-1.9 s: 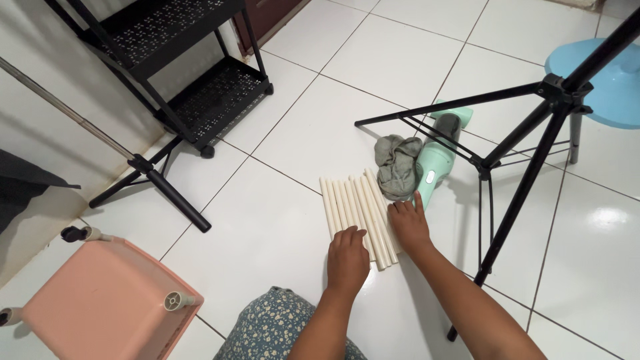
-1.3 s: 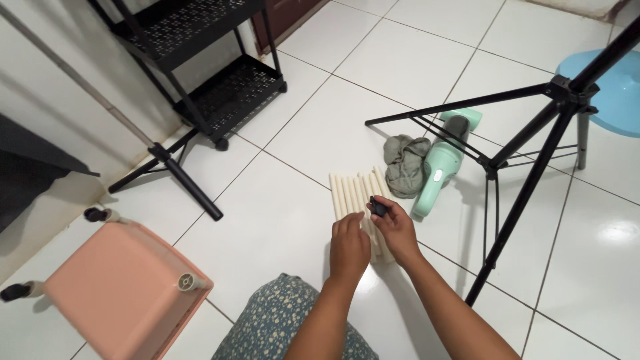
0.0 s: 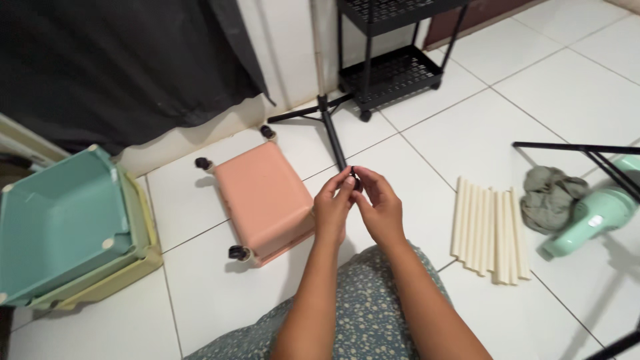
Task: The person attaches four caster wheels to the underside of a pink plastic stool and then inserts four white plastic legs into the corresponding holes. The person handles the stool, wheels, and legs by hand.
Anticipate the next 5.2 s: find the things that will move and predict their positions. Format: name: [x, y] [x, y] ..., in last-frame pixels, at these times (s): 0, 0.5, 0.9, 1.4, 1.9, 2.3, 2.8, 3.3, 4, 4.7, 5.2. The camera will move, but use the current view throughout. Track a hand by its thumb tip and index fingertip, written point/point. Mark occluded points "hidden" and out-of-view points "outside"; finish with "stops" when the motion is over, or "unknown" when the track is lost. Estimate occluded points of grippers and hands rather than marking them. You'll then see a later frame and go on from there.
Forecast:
black caster wheel: [355, 180] [317, 199] [313, 196] [315, 199] stops
left hand: [349, 180]/[351, 169] [311, 192]/[313, 188] [313, 198]/[312, 194] [313, 198]/[314, 195] [313, 198]/[315, 194] [315, 198]/[317, 202] [314, 198]/[315, 201] [313, 199]/[314, 201] [314, 198]/[315, 206] [313, 200]/[316, 206] [312, 206]/[311, 206]
right hand: [353, 193]/[358, 169] [324, 194]/[319, 190] [322, 195]/[319, 189] [321, 196]/[320, 191] [321, 196]/[321, 191] [318, 199]/[321, 192] [317, 199]/[319, 195] [316, 199]/[317, 194] [316, 199]/[319, 196] [314, 200]/[320, 196] [316, 205]/[325, 198]

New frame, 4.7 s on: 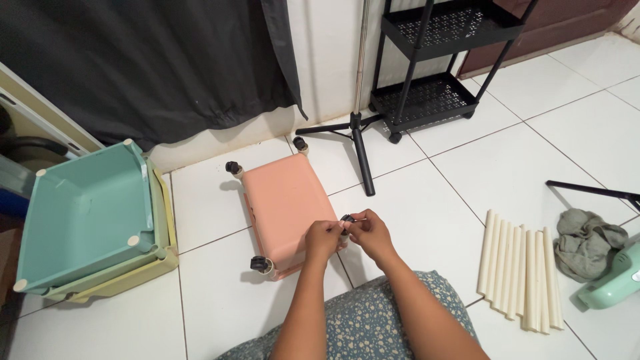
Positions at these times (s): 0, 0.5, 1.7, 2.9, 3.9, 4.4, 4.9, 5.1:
left hand: [342, 222]/[344, 228] [340, 228]/[339, 227] stops

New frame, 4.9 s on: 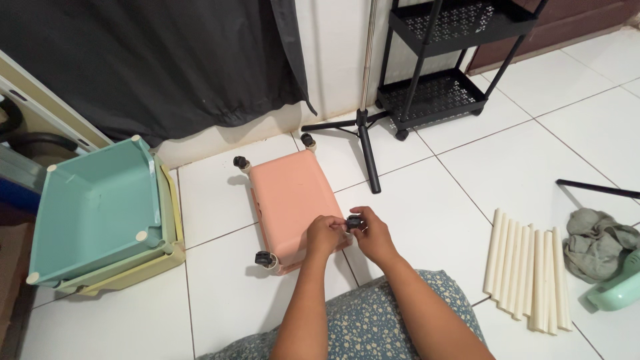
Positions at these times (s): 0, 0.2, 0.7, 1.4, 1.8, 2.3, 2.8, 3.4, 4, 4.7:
right hand: [354, 231]/[353, 212] [358, 227]/[358, 210] [355, 227]/[356, 221] [353, 225]/[353, 225] [355, 225]/[353, 225] [355, 225]/[354, 225] stops

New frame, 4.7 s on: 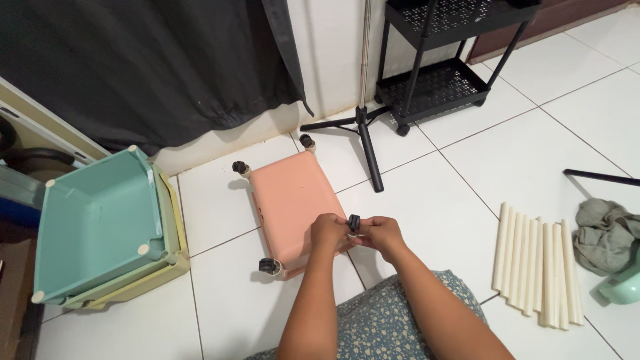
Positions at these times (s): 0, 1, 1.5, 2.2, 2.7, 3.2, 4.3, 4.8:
black caster wheel: [354, 222] [351, 218] [350, 220] [350, 220] [349, 221] [349, 221] [349, 218] [335, 219]
left hand: [346, 229]/[345, 225] [346, 229]/[343, 227] [346, 231]/[346, 232] [348, 229]/[343, 228] [341, 228]/[343, 225] [344, 228]/[345, 225] [342, 225]/[344, 222] [345, 226]/[330, 220]
right hand: [357, 227]/[358, 227] [354, 229]/[359, 229] [355, 228]/[357, 231] [356, 228]/[357, 229] [354, 230]/[352, 224] [355, 230]/[354, 225] [355, 226]/[353, 222] [355, 218]/[347, 216]

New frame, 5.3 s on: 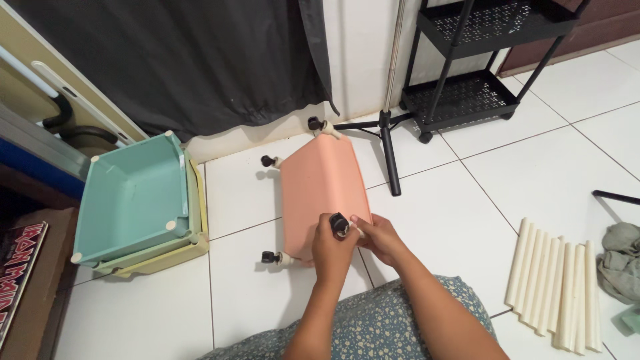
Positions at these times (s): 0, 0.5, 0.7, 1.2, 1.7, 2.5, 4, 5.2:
pink plastic bin: [320, 195] [329, 165] [316, 166] [315, 183] [300, 211] [297, 200] [334, 200] [331, 209]
black caster wheel: [339, 223] [327, 242] [322, 250] [309, 271] [289, 287] [272, 271] hidden hidden
left hand: [354, 227]/[338, 221] [323, 223]/[313, 216] [340, 204]/[304, 186] [295, 218]/[270, 188] [266, 235]/[256, 210] [353, 236]/[344, 232] [295, 247]/[314, 242] [533, 274]/[532, 250]
right hand: [354, 217]/[350, 219] [355, 212]/[356, 195] [350, 221]/[349, 204] [320, 269]/[315, 234] [344, 258]/[342, 245] [354, 249]/[348, 216] [357, 237]/[357, 234] [536, 272]/[558, 256]

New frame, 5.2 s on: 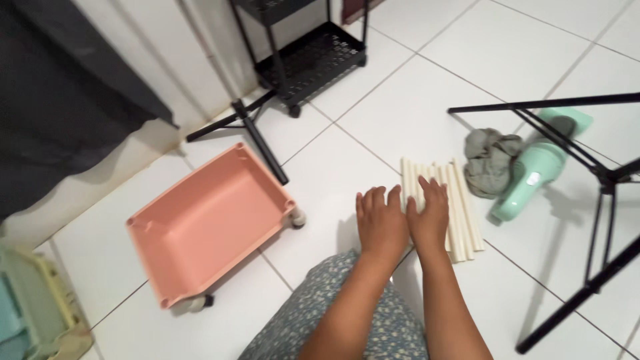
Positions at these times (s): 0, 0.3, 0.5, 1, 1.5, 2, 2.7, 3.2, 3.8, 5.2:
white plastic rod: [468, 204] [468, 204] [468, 204] [468, 204] [451, 187] [377, 154] [251, 166] [271, 167] stops
left hand: [403, 207]/[396, 185] [428, 226]/[429, 202] [421, 229]/[426, 211] [416, 230]/[421, 214] [415, 230]/[419, 215] [380, 206]/[373, 191] [278, 197]/[273, 191] [283, 199]/[276, 192] [279, 197]/[276, 194] [277, 199]/[276, 197]
right hand: [411, 199]/[421, 178] [460, 219]/[471, 202] [463, 220]/[469, 205] [460, 219]/[463, 206] [452, 213]/[460, 200] [379, 181]/[383, 163] [298, 201]/[291, 187] [292, 205]/[284, 190] [274, 195]/[279, 188] [275, 198]/[279, 197]

